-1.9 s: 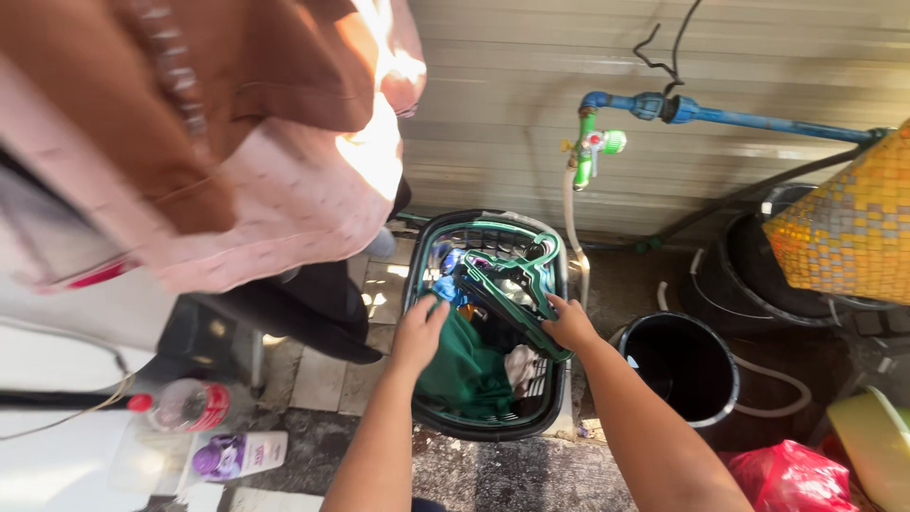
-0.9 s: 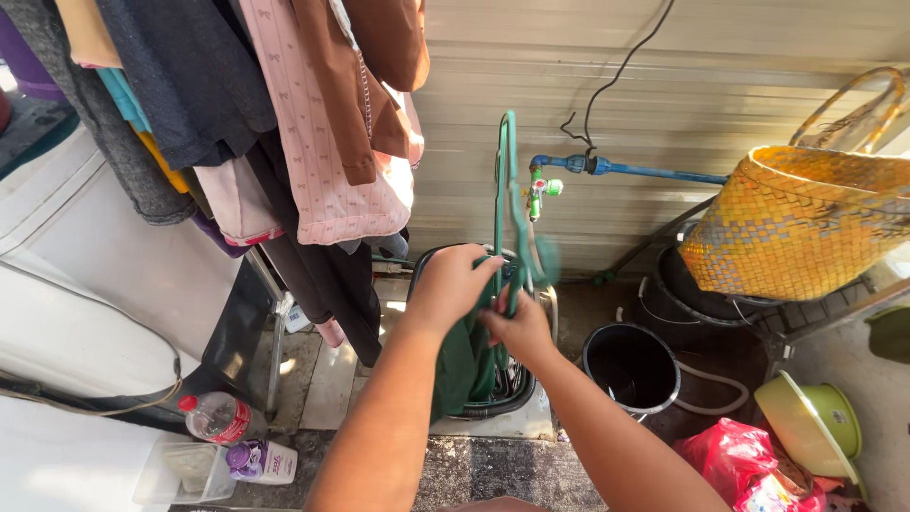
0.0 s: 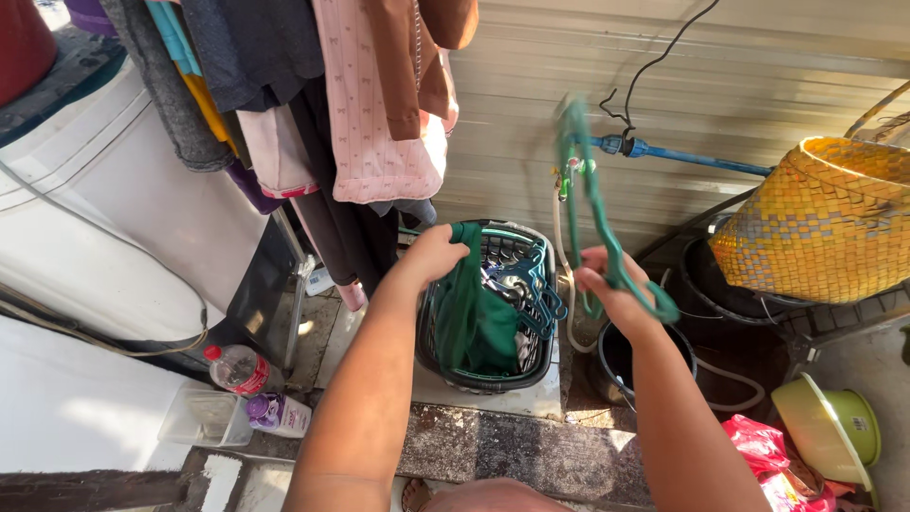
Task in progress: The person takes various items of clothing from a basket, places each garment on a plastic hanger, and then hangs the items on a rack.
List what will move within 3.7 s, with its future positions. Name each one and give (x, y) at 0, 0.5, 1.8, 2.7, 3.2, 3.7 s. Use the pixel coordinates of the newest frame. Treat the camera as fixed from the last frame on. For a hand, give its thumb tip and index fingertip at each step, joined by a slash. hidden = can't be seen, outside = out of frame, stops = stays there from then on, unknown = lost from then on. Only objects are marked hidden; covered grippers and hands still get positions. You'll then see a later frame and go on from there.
green pants: (472, 310) (476, 302) (507, 304) (526, 323) (521, 315) (526, 299)
green plastic hanger: (597, 220) (563, 299) (519, 225) (594, 255) (565, 219) (559, 205)
left hand: (471, 248)/(470, 245) (500, 226)/(487, 219) (497, 272)/(485, 275) (507, 236)/(495, 230) (490, 240)/(478, 232) (476, 225)/(466, 219)
right hand: (587, 269)/(585, 262) (566, 308)/(561, 320) (513, 258)/(519, 250) (606, 275)/(595, 266) (633, 250)/(631, 242) (644, 246)/(644, 236)

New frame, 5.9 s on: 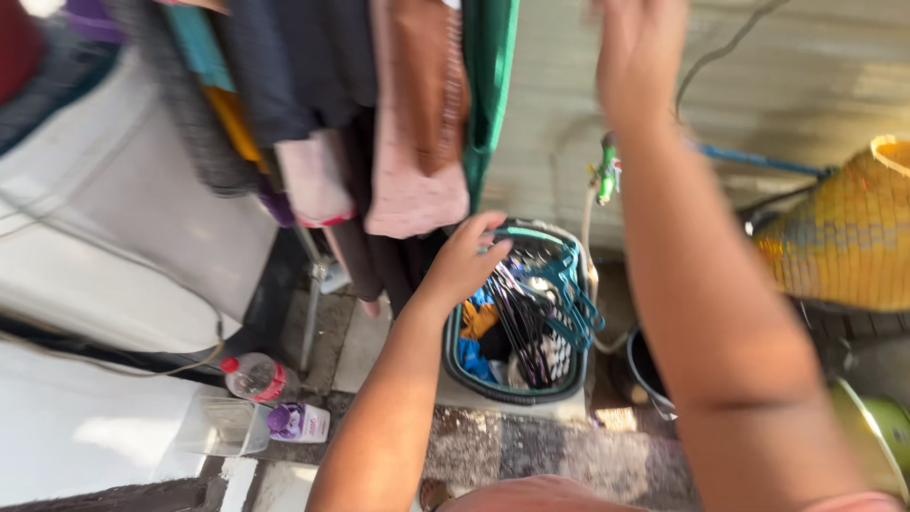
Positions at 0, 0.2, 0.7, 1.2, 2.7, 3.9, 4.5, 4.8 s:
black pants: (493, 343) (493, 343) (493, 343) (493, 343) (493, 343) (536, 316) (558, 339) (578, 352)
bunch of black and purple hangers: (520, 320) (520, 320) (520, 320) (520, 320) (554, 304) (561, 324) (578, 310) (578, 310)
left hand: (506, 248)/(501, 219) (487, 292)/(481, 283) (470, 322)/(459, 318) (497, 344)/(486, 339) (518, 348)/(502, 342) (535, 300)/(540, 298) (553, 290)/(554, 265) (587, 322)/(583, 299)
right hand: (586, 3)/outside (572, 238)/(582, 239) (568, 340)/(570, 333) (598, 363)/(600, 356) (562, 364)/(564, 344) (570, 358)/(571, 341) (615, 283)/(624, 266) (602, 303)/(598, 261)

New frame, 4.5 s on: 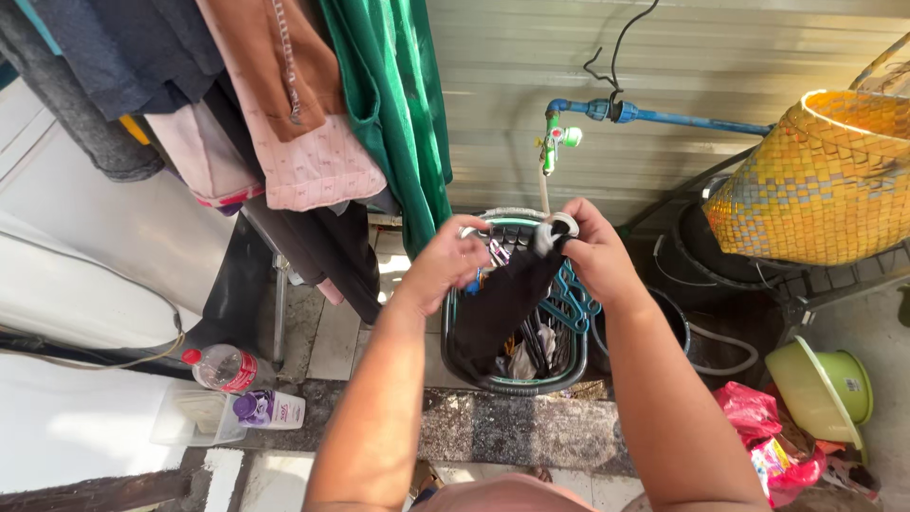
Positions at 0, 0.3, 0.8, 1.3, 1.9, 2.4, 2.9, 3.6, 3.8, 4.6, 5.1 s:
black pants: (500, 306) (519, 320) (506, 309) (510, 334) (501, 300) (490, 318) (487, 303) (488, 312) (491, 317) (517, 305) (529, 324)
blue plastic hanger: hidden hidden hidden hidden hidden (562, 280) (558, 278) (565, 282) (563, 280) (548, 244) (590, 265)
left hand: (491, 256)/(492, 231) (528, 286)/(525, 263) (461, 262)/(444, 260) (496, 319)/(499, 314) (448, 294)/(446, 272) (449, 289)/(451, 293) (477, 279)/(459, 285) (473, 288)/(463, 284) (482, 285)/(472, 279) (462, 221)/(457, 229) (452, 226)/(451, 217)
right hand: (555, 245)/(562, 226) (541, 264)/(532, 221) (610, 258)/(618, 254) (541, 297)/(535, 282) (591, 229)/(591, 227) (550, 306)/(557, 302) (572, 318)/(571, 309) (576, 319)/(580, 311) (572, 308)/(580, 296) (573, 305)/(565, 292) (646, 296)/(661, 289)

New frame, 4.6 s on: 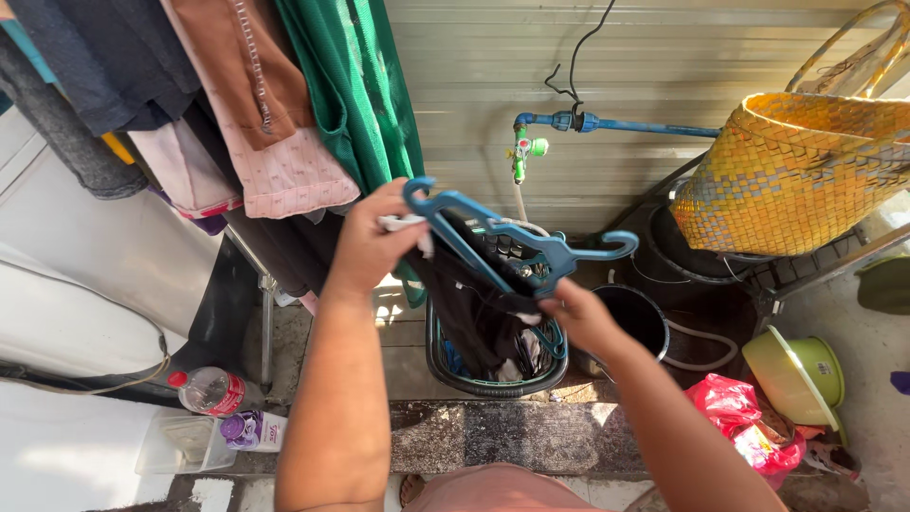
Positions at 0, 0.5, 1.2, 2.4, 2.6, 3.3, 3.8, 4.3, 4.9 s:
black pants: (476, 306) (498, 325) (520, 336) (543, 290) (534, 179) outside (357, 136) stops
blue plastic hanger: (515, 249) (555, 267) (530, 265) (530, 112) outside hidden hidden hidden hidden
left hand: (426, 230)/(421, 238) (420, 236)/(419, 227) (467, 281)/(454, 280) (427, 160)/(413, 138) (403, 53)/(392, 18) (282, 42)/(286, 10) (450, 223)/(456, 221) (472, 331)/(475, 340) (466, 337)/(464, 336)
right hand: (547, 308)/(539, 295) (612, 293)/(626, 286) (626, 249)/(637, 258) (677, 189)/(678, 165) outside outside (456, 142)/(454, 135) (526, 356)/(523, 355) (507, 362)/(508, 361)

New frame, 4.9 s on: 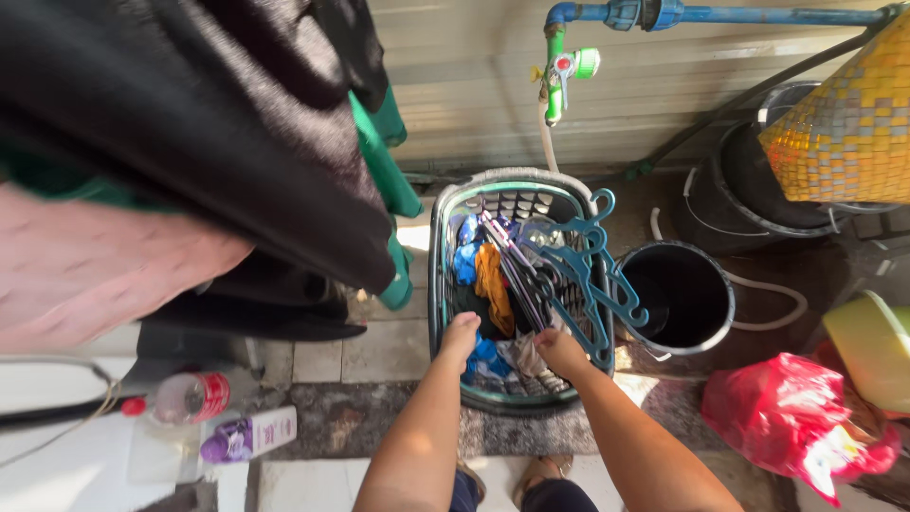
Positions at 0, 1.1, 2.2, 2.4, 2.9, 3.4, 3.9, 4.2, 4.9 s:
dark olive shorts: (469, 303) (478, 313) (481, 321) (503, 335) (537, 319) (550, 329) (534, 326) (541, 330) (583, 205)
bunch of teal hangers: (591, 277) (591, 257) (652, 480) stops
left hand: (479, 315)/(477, 311) (481, 310)/(469, 310) (458, 236)/(417, 234) (412, 315)/(396, 284) (393, 270)/(425, 265) (402, 239)/(382, 230) (396, 229)/(412, 227) (420, 244)/(447, 231) (704, 242)/(658, 31)
right hand: (533, 344)/(535, 341) (580, 315)/(580, 301) (596, 243)/(590, 222) (700, 189)/(669, 178) (748, 214)/(742, 213) (766, 243)/(770, 249) (723, 253)/(720, 256) (693, 232)/(689, 245) (511, 343)/(513, 329)

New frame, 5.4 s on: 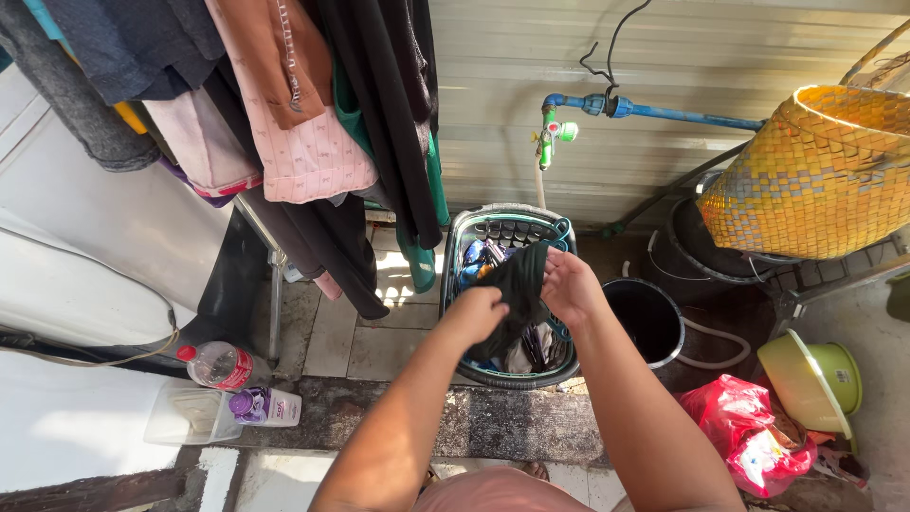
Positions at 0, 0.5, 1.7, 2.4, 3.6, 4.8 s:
dark olive shorts: (515, 296) (504, 330) (504, 279) (528, 309) (545, 295) (513, 287)
left hand: (507, 310)/(497, 306) (506, 281)/(500, 277) (525, 236)/(531, 235) (518, 287)/(508, 286) (502, 277)/(494, 264) (502, 244)/(528, 245)
right hand: (553, 249)/(534, 248) (540, 274)/(532, 272) (520, 297)/(525, 285) (544, 256)/(558, 253) (582, 231)/(566, 232) (549, 264)/(539, 271)

